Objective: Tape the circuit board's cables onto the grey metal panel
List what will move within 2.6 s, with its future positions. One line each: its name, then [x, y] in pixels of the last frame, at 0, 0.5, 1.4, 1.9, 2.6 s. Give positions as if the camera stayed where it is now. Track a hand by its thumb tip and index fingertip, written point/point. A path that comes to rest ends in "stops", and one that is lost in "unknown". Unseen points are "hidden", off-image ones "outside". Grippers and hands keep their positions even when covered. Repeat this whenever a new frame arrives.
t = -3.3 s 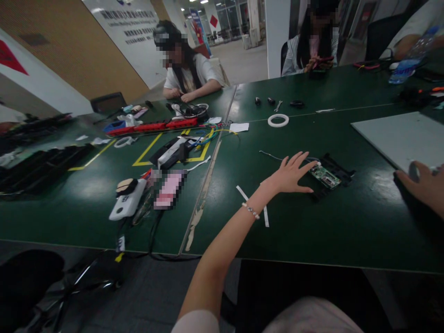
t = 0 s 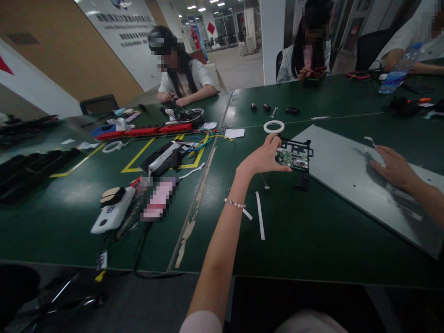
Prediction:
circuit board in black bracket with cables: [293, 158] [294, 165] [297, 175] [302, 177] [302, 176]
grey metal panel: [361, 178] [315, 185] [311, 183] stops
white tape strip: [371, 143] [310, 141] [323, 151] [321, 165] [316, 185]
left hand: [289, 171]/[284, 148] [291, 177]/[286, 154] [298, 188]/[287, 164] [295, 189]/[292, 172] [298, 189]/[293, 172]
right hand: [371, 163]/[373, 149] [322, 160]/[315, 146] [324, 167]/[321, 155] unknown

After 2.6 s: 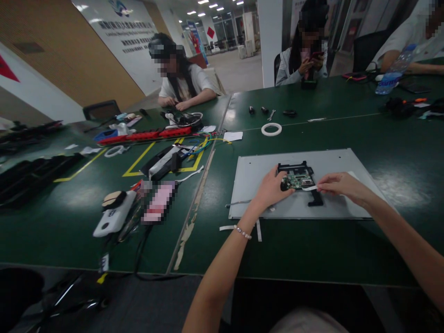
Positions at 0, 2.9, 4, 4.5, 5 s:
white tape strip: [312, 188] [314, 189] [322, 190] stops

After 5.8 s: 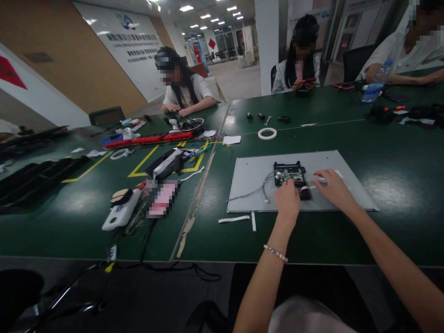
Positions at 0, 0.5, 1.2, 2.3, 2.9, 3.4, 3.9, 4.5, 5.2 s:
white tape strip: [234, 219] [234, 219] hidden [261, 207] [267, 208] [260, 206] [234, 195] [207, 183] [207, 183]
left hand: [293, 190]/[293, 186] [285, 194]/[286, 190] [236, 219]/[240, 217] [259, 215]/[263, 219] [262, 212]/[265, 219] [252, 209]/[256, 210] unknown
right hand: [314, 181]/[314, 175] [301, 199]/[298, 177] [303, 199]/[299, 178] [275, 203]/[275, 211] [276, 203]/[279, 214] [274, 205]/[271, 207] [275, 207]/[266, 198] [275, 207]/[268, 202] [276, 212]/[267, 206]

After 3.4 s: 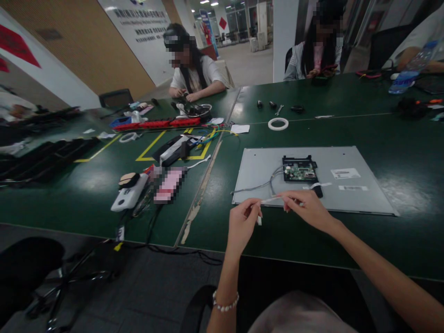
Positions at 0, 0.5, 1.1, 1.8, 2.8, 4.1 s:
white tape strip: [268, 200] [239, 186] [210, 172] stops
white tape strip: [259, 219] [259, 219] [259, 219] [258, 210] [289, 198] [205, 174]
right hand: [283, 201]/[278, 202] [283, 202]/[274, 192] [284, 202]/[275, 196] [283, 207]/[274, 200] [292, 191]/[283, 195] [290, 191]/[280, 189]

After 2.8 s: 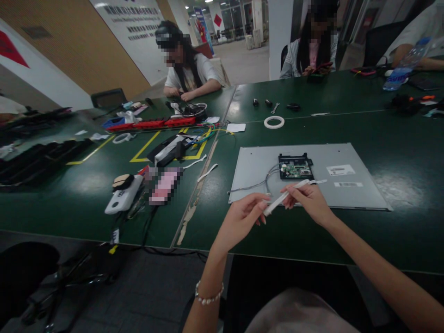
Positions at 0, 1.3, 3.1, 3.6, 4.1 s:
white tape strip: [283, 197] [200, 174] hidden [198, 168] [198, 168]
left hand: [265, 203]/[271, 204] [203, 176]/[200, 171] [225, 157]/[219, 152] [283, 170]/[280, 160] [284, 174]/[281, 166]
right hand: [287, 190]/[279, 194] [285, 190]/[276, 188] [283, 188]/[276, 186] [295, 142]/[289, 139] unknown

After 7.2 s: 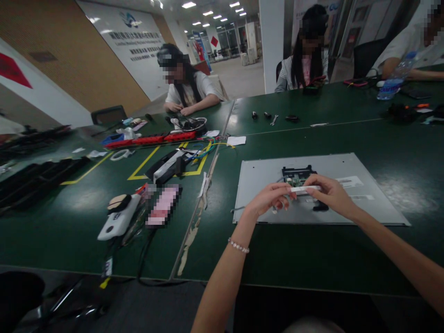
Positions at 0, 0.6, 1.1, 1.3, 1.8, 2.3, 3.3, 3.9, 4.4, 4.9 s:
white tape roll: [303, 190] [303, 182] [305, 178] [305, 177] [307, 183] [321, 171] [333, 158] [319, 166] [316, 170] [316, 171]
left hand: [294, 191]/[295, 197] [292, 182]/[285, 175] [297, 189]/[296, 193] [292, 185]/[298, 193] [289, 180]/[288, 188] [283, 177]/[282, 186] [266, 170]/[273, 175] [295, 185]/[292, 180] [298, 191]/[298, 193] [297, 190]/[298, 189]
right hand: [307, 192]/[305, 191] [309, 191]/[303, 183] [306, 191]/[301, 184] [306, 191]/[302, 183] [310, 187]/[301, 177] [315, 180]/[310, 173] [320, 178]/[313, 171] [310, 189]/[302, 184] stops

